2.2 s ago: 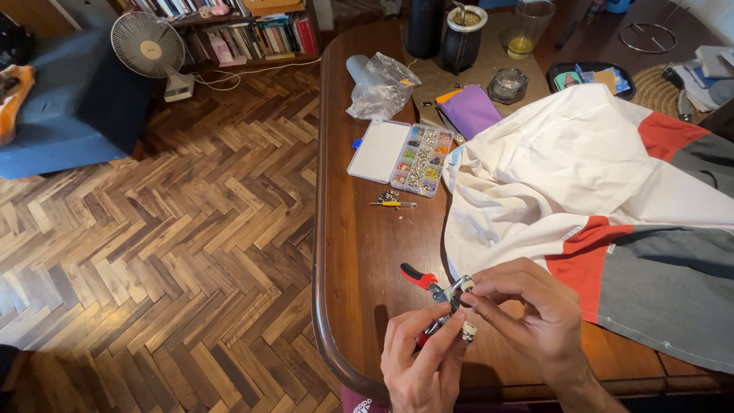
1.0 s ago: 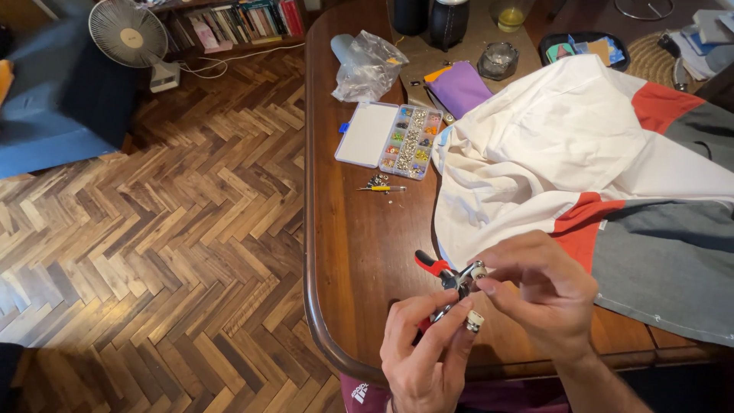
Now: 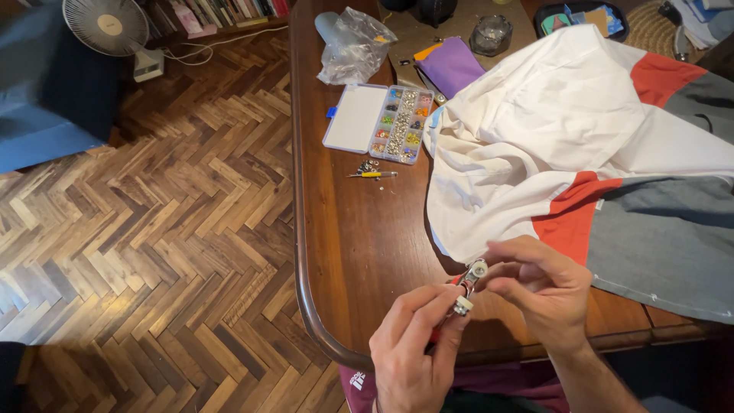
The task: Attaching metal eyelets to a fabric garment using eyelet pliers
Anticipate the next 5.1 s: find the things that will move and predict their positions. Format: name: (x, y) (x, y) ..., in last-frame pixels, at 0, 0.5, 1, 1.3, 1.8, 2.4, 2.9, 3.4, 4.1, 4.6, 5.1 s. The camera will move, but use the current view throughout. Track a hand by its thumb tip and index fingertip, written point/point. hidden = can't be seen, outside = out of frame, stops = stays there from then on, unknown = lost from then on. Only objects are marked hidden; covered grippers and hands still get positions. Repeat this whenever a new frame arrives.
red and black eyelet pliers: (466, 289) (526, 325) (595, 350) (700, 287) outside (525, 342) (472, 347) (467, 343) stops
white, red and gray garment: (585, 163) (585, 163) (585, 163) (592, 169) (599, 170) (591, 174) (570, 174) (561, 176) (560, 184) stops
left hand: (463, 309)/(458, 291) (533, 349)/(523, 338) (560, 349)/(547, 318) (460, 271)/(456, 255) (446, 267)/(439, 275) (447, 269)/(444, 269) (445, 255)/(447, 261) (453, 274)/(453, 274) (454, 273)/(455, 279) (462, 282)/(455, 280) (454, 274)/(455, 280)
right hand: (493, 282)/(493, 252) outside/(510, 301) (567, 392)/(568, 317) (663, 324)/(685, 247) (732, 317)/outside (517, 370)/(495, 321) (453, 365)/(446, 338) (448, 355)/(441, 338) (442, 342)/(443, 344) (441, 343)/(441, 339) (442, 351)/(445, 343)

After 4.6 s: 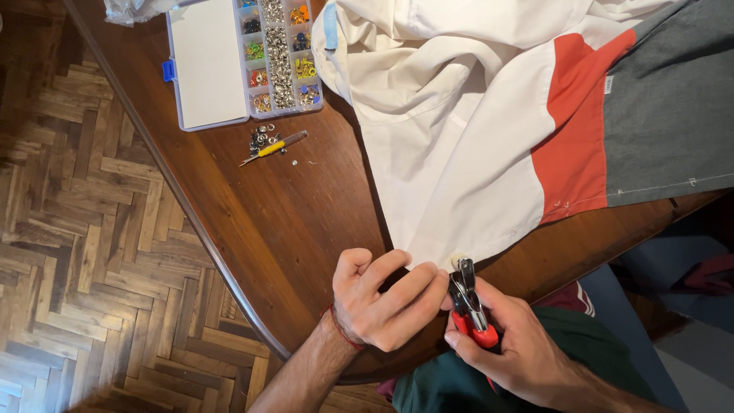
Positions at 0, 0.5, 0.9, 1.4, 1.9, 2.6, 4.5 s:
red and black eyelet pliers: (471, 310) (472, 310) (472, 310) (477, 306) (480, 306) (495, 306) (507, 282)
white, red and gray garment: (546, 73) (547, 74) (548, 75) (563, 56) stops
left hand: (454, 290)/(441, 276) (439, 279)/(441, 275) (441, 282)/(442, 276) (428, 334)/(408, 321) (535, 403)/(525, 343) (572, 364)/(522, 357) unknown
right hand: (447, 332)/(445, 317) (451, 335)/(450, 318) (451, 337)/(452, 321) (452, 334)/(457, 322) (459, 338)/(462, 329) (470, 347)/(473, 329) (462, 307)/(477, 327)

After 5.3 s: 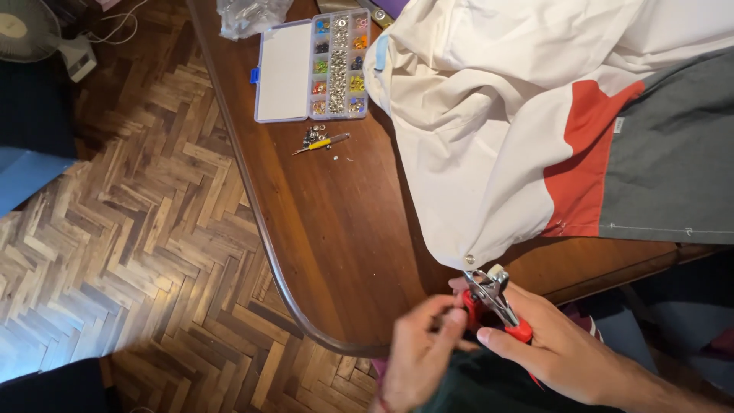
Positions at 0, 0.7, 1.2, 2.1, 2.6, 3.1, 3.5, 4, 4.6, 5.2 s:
red and black eyelet pliers: (491, 304) (488, 305) (630, 210) (600, 166) stops
white, red and gray garment: (573, 98) (577, 98) (574, 97) (558, 103) (560, 101) (561, 101) (562, 102) (562, 101) (571, 99) (569, 99)
left hand: (458, 305)/(471, 296) (432, 242)/(429, 271) (442, 254)/(440, 248) (454, 262)/(448, 257) (458, 263)/(448, 257) (457, 263)/(449, 257) (431, 252)/(428, 245) (453, 260)/(443, 236) (465, 220)/(464, 230) (476, 244)/(471, 212)
right hand: (479, 332)/(455, 288) (480, 338)/(462, 280) (600, 236)/(614, 172) (470, 258)/(478, 251) (476, 252)/(479, 249) (484, 248)/(481, 247) (471, 254)/(469, 243) (487, 255)/(480, 244) (507, 241)/(496, 243) (506, 243)/(495, 239)

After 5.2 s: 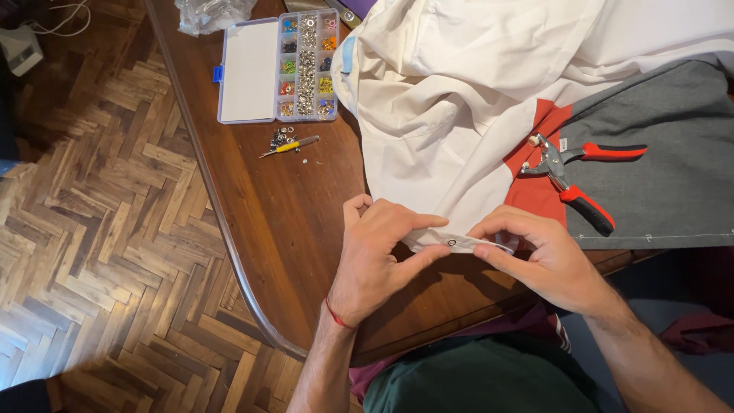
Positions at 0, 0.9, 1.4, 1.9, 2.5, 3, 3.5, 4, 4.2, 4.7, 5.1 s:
white, red and gray garment: (537, 109) (543, 88) (562, 87) (569, 95) (540, 106) (525, 102) (527, 86) (545, 120) (541, 120) stops
left hand: (450, 251)/(444, 219) (443, 265)/(438, 264) (442, 276)/(437, 271) (423, 280)/(426, 276) (418, 270)/(424, 268) (422, 266)/(428, 267) (439, 234)/(437, 204) (446, 237)/(441, 209) (447, 236)/(444, 212) (449, 193)/(452, 197) (448, 218)/(449, 215)
right hand: (478, 249)/(468, 245) (454, 264)/(457, 259) (449, 274)/(448, 267) (603, 39)/(598, 24) (475, 192)/(479, 182) (477, 23)/(483, 24) unknown

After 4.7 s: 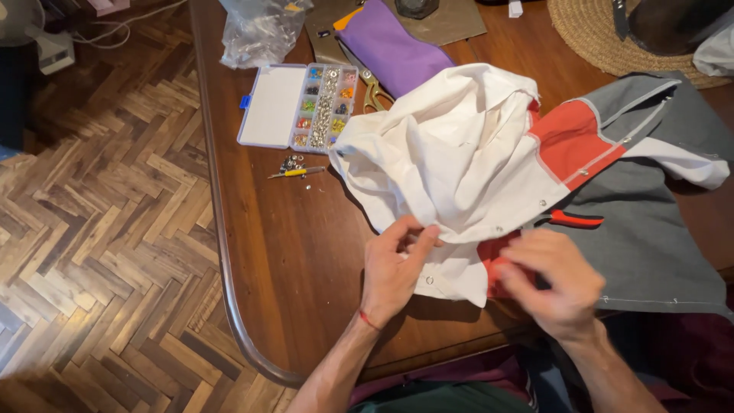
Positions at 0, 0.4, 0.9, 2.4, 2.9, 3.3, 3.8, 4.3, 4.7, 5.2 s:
white, red and gray garment: (522, 184) (519, 184) (520, 183) (542, 151) (564, 152) (588, 172) (563, 181) (557, 185) (553, 177) (557, 177)
left hand: (434, 230)/(437, 234) (431, 251)/(433, 249) (451, 309)/(452, 283) (417, 277)/(368, 248) (396, 250)/(387, 243) (460, 224)/(470, 211) (481, 250)/(481, 223) (493, 256)/(484, 224) (487, 258)/(467, 227) (489, 269)/(473, 243)
right hand: (501, 259)/(502, 260) (498, 223)/(491, 225) (496, 227)/(494, 227) unknown

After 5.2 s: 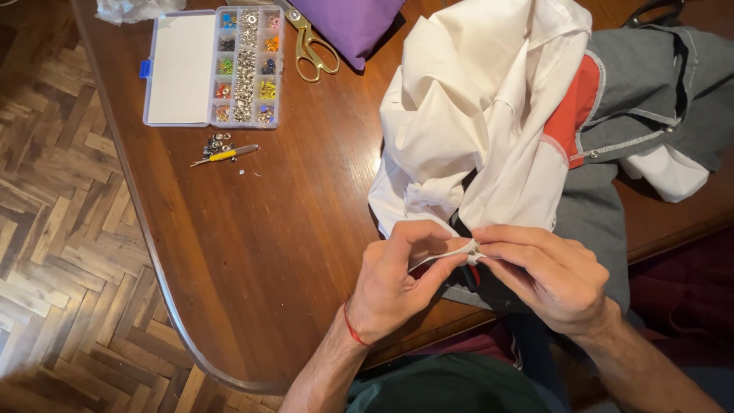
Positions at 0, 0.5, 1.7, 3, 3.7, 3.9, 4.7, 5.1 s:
left hand: (462, 261)/(441, 235) (459, 260)/(447, 239) (460, 256)/(441, 228) (453, 244)/(451, 246) (444, 239)/(439, 239) (451, 244)/(446, 243) (436, 243)/(436, 246) (438, 243)/(438, 243)
right hand: (479, 258)/(484, 249) (482, 256)/(485, 243) (478, 246)/(477, 231) (541, 202)/(555, 205) (542, 239)/(570, 238) (445, 280)/(481, 262) (507, 249)/(501, 260) (501, 250)/(501, 254)

